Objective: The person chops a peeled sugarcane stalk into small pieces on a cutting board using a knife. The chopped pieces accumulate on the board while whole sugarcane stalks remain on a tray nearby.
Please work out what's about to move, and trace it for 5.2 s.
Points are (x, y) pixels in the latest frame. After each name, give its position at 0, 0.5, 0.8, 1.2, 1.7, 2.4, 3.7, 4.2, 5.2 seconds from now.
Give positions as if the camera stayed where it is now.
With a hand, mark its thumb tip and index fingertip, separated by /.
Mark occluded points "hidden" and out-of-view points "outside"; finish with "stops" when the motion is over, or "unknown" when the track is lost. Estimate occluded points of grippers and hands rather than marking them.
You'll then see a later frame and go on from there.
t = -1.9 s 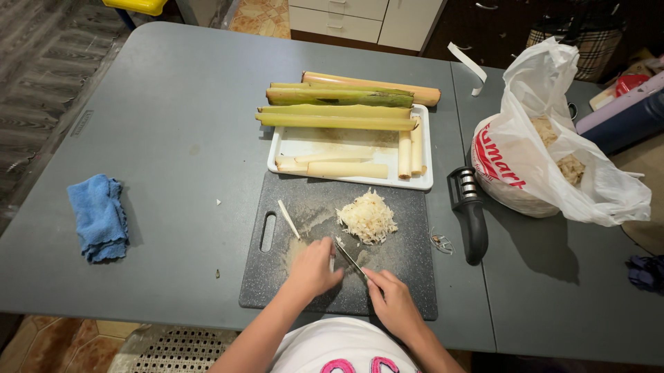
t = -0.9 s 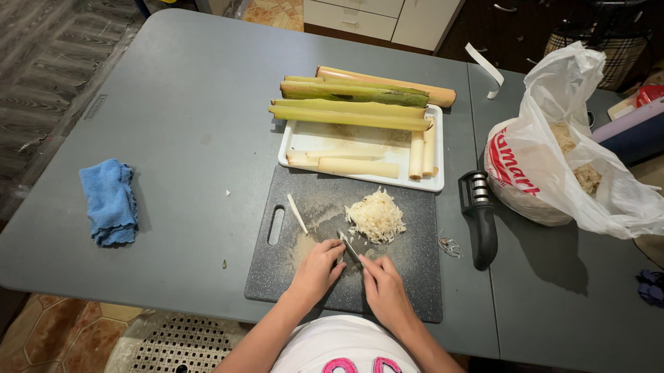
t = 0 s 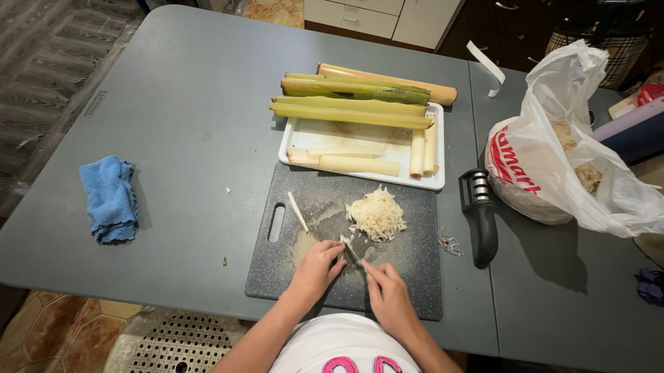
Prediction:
small knife with green handle: (360, 263) (358, 267) (360, 259) (384, 259) (374, 275) (374, 278) (362, 256) (364, 258) (363, 263)
thin peeled sugarcane strip: (336, 258) (335, 260) (336, 260) (340, 258) (346, 255) (341, 244) stops
left hand: (342, 262)/(343, 248) (342, 263)/(342, 251) (347, 264)/(341, 249) (374, 228)/(365, 220) (351, 257)/(350, 246) (341, 254)/(342, 241) (342, 253)/(344, 245) stops
right hand: (371, 278)/(364, 263) (370, 283)/(364, 268) (368, 271)/(363, 257) (387, 272)/(389, 249) (382, 287)/(380, 271) (385, 288)/(379, 277) (370, 264)/(364, 252) (370, 265)/(365, 254) (372, 271)/(366, 259)

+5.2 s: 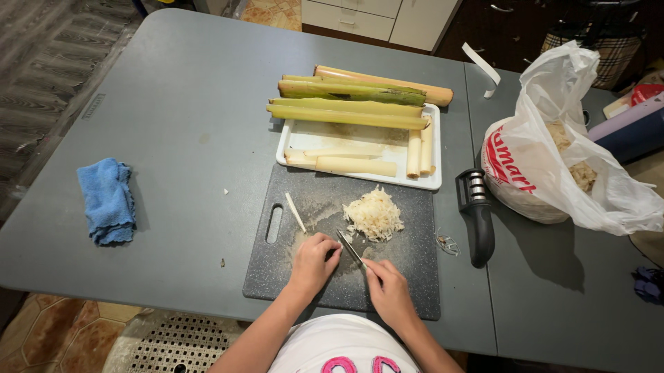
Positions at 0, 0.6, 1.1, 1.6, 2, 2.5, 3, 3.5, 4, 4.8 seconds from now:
small knife with green handle: (361, 262) (361, 266) (358, 269) (367, 263) (383, 254) (390, 268) (360, 271) (367, 263) (363, 258) (356, 256)
thin peeled sugarcane strip: (296, 211) (296, 211) (296, 211) (296, 211) (296, 211) (296, 211) (296, 210) (337, 252) stops
left hand: (337, 252)/(337, 247) (338, 251)/(336, 248) (337, 253)/(335, 251) (340, 248)/(335, 246) (367, 240)/(360, 232) (367, 214)/(364, 210) (305, 214)/(281, 197) (337, 252)/(333, 243) (336, 246)/(333, 235) (335, 248)/(334, 234)
right hand: (369, 270)/(364, 258) (369, 275)/(364, 264) (365, 275)/(359, 265) (376, 272)/(371, 263) (387, 270)/(387, 249) (394, 288)/(397, 266) (367, 282)/(365, 269) (374, 274)/(372, 263) (370, 270)/(366, 256) (362, 268)/(358, 254)

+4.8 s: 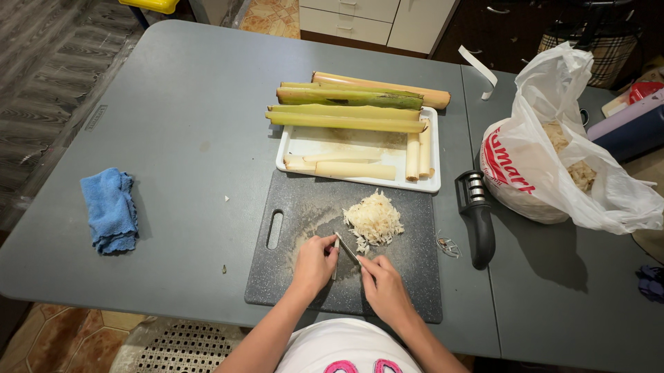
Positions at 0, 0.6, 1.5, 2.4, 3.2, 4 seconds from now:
small knife with green handle: (357, 258) (354, 255) (354, 257) (368, 271) (358, 263) (357, 266)
left hand: (336, 250)/(335, 236) (333, 249)/(332, 239) (336, 248)/(332, 245) (340, 271)/(339, 254) (333, 273)/(336, 251) (334, 271)/(335, 250)
right hand: (364, 270)/(359, 257) (361, 267)/(356, 253) (361, 271)/(357, 257) (378, 285)/(374, 273) (363, 272)/(359, 259) (366, 280)/(361, 267)

